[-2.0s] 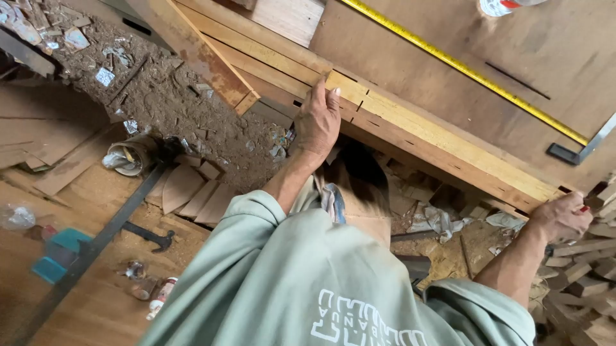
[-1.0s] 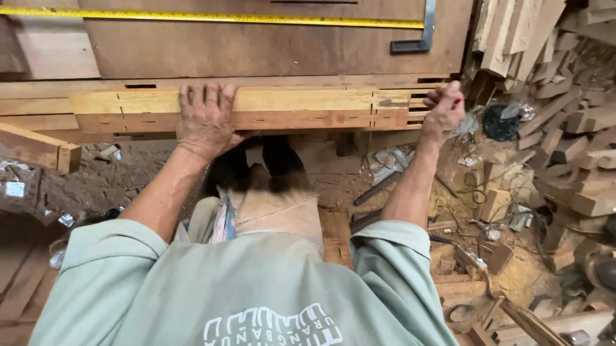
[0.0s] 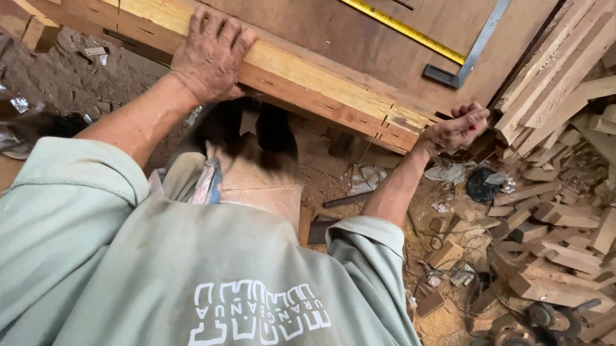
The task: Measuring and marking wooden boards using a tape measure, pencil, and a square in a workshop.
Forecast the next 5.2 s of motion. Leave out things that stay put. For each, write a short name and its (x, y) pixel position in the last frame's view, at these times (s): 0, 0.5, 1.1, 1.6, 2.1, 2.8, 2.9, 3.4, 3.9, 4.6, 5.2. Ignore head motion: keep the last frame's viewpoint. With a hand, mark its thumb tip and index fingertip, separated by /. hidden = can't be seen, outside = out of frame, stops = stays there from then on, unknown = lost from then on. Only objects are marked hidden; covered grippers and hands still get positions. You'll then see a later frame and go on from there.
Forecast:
long pale wooden beam with marks: (248, 67) (253, 70) (255, 64) (272, 67) (249, 60) (208, 51) (209, 48) (242, 63) (258, 69) (228, 55) (228, 55)
short brown wooden board: (21, 21) (21, 21) (21, 21) (21, 21) (21, 21) (21, 21) (21, 21) (21, 21) outside outside (211, 22)
red-tipped pencil: (468, 128) hidden hidden (362, 105) (308, 95) (283, 93) (279, 92) hidden hidden (116, 92) (131, 67)
left hand: (246, 94)/(248, 32) (241, 91)/(246, 31) (238, 89)/(245, 26) (251, 95)/(255, 26) (249, 95)/(228, 20) (112, 45)/outside (123, 56)/(92, 0) (48, 6)/outside outside (49, 78)/(32, 57) (93, 74)/(96, 61)
right hand: (483, 116)/(472, 105) (486, 119)/(470, 111) (462, 103)/(446, 94) (327, 117)/(367, 70) (301, 113)/(317, 70) (276, 107)/(282, 63) (279, 101)/(280, 60) (292, 107)/(309, 79) (299, 108)/(319, 73) (88, 90)/(97, 67) (110, 62)/(116, 68)

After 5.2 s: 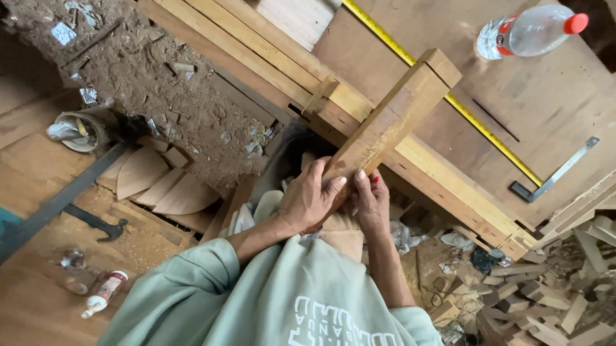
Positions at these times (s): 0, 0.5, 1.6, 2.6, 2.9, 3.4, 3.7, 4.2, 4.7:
short brown wooden board: (387, 125) (386, 127) (385, 126) (386, 128) (384, 127) (378, 130) (380, 126) (379, 127) (374, 119)
red-tipped pencil: (374, 179) (414, 158) (412, 159) (411, 159) (410, 160) (421, 182) (415, 180) (413, 179) (441, 195)
left hand: (344, 178)/(331, 158) (355, 159)/(343, 143) (357, 160)/(345, 139) (358, 160)/(346, 140) (357, 160)/(344, 141) (359, 160)/(348, 142) (363, 161)/(352, 142) (365, 161)/(352, 142) (350, 161)/(343, 146)
right hand: (360, 171)/(353, 171) (395, 144)/(414, 131) (390, 149)/(404, 131) (388, 147)/(402, 130) (390, 149)/(407, 130) (451, 180)/(420, 162) (407, 162)/(414, 156) (407, 162)/(410, 156) (449, 177)/(430, 175)

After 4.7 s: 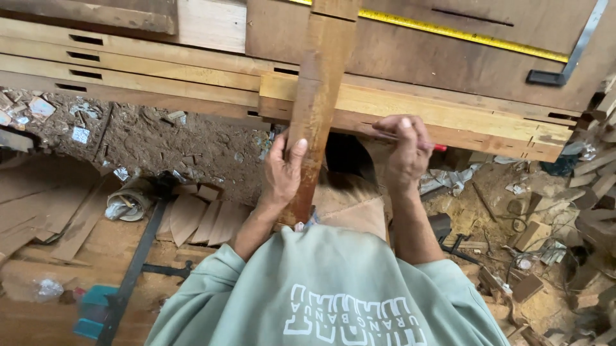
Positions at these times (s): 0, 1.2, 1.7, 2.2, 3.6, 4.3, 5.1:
short brown wooden board: (318, 91) hidden hidden (180, 110) stops
yellow measuring tape strip: (409, 24) (365, 3) outside (413, 72) (476, 132) stops
red-tipped pencil: (404, 138) outside outside (413, 82) (509, 130) (530, 133) (540, 133)
right hand: (404, 117)/(385, 123) (389, 1)/outside outside (424, 73)/(428, 69) (498, 131)/(508, 133) (513, 134)/(520, 136) (513, 133)/(520, 139)

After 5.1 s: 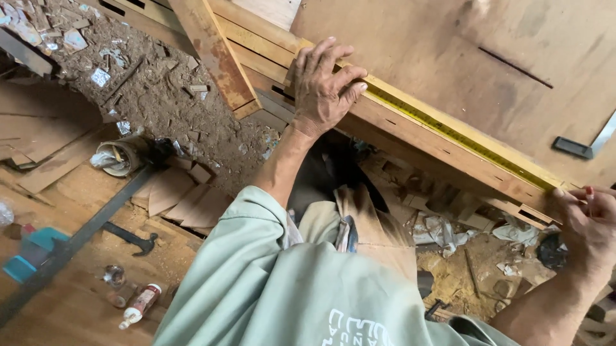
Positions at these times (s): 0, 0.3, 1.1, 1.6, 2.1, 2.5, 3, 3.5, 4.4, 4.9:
yellow measuring tape strip: (520, 170) (516, 167) (510, 167) (514, 169) (526, 171) (546, 179) (568, 188) (572, 191) (570, 191) (565, 190)
red-tipped pencil: (589, 194) (591, 192) (589, 194) (596, 196) (589, 188) (608, 200) outside stops
left hand: (367, 83)/(361, 72) (365, 82)/(360, 73) (363, 80)/(359, 74) (367, 80)/(363, 74) (377, 86)/(363, 72) (386, 91)/(365, 73) (392, 94)/(370, 68) (390, 89)/(374, 65) (384, 87)/(379, 70) (385, 87)/(373, 68)
right hand: (558, 188)/(563, 197) (560, 188)/(560, 198) (560, 189)/(564, 197) (566, 191)/(570, 203) (571, 192)/(579, 195) (582, 200)/(593, 202) (588, 200)/(602, 200) (597, 201)/(604, 204) (602, 204)/(608, 207) (595, 201)/(602, 206)

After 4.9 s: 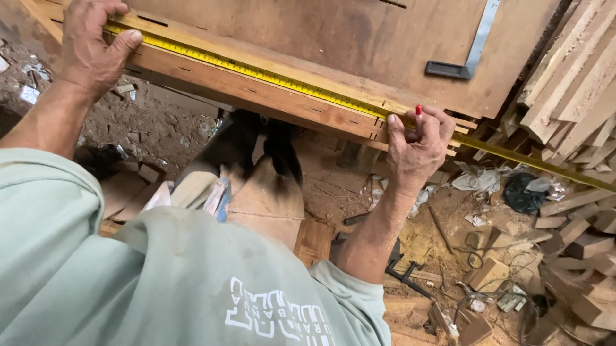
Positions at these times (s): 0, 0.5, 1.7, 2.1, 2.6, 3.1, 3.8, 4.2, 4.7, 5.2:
yellow measuring tape strip: (366, 108) (365, 106) (363, 103) (357, 103) (321, 95) (278, 81) (296, 95) (248, 80) (309, 66) (294, 87)
red-tipped pencil: (419, 116) (418, 113) (417, 113) (418, 111) (397, 101) (145, 127) (290, 160) (310, 81) (326, 66) (305, 81)
left hand: (140, 28)/(125, 10) (138, 29)/(124, 10) (134, 25)/(121, 7) (127, 29)/(120, 9) (114, 27)/(124, 7) (115, 18)/(110, 6) (121, 23)/(116, 6) (49, 21)/outside (32, 20)/(28, 2) (39, 18)/outside
right hand: (394, 113)/(408, 118) (391, 111)/(406, 117) (390, 108)/(404, 112) (390, 110)/(402, 113) (373, 107)/(386, 104) (150, 115)/(151, 105) (286, 159)/(286, 154) (303, 81)/(307, 83) (316, 67)/(314, 81) (299, 82)/(298, 96)

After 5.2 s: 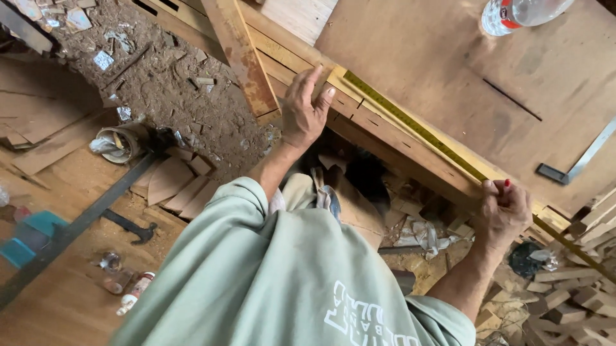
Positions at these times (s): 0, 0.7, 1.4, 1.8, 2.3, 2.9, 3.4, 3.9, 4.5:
yellow measuring tape strip: (491, 185) (485, 180) (482, 174) (481, 172) (479, 170) (475, 168) stops
red-tipped pencil: (506, 185) (492, 179) (488, 170) stops
left hand: (332, 90)/(323, 69) (362, 93)/(359, 85) (363, 89)/(358, 84) stops
right hand: (498, 183)/(495, 193) (482, 176)/(486, 184) (474, 168)/(480, 176) (472, 167)/(480, 169) (475, 169)/(480, 170) (475, 168)/(480, 170) (478, 169)/(481, 170) stops

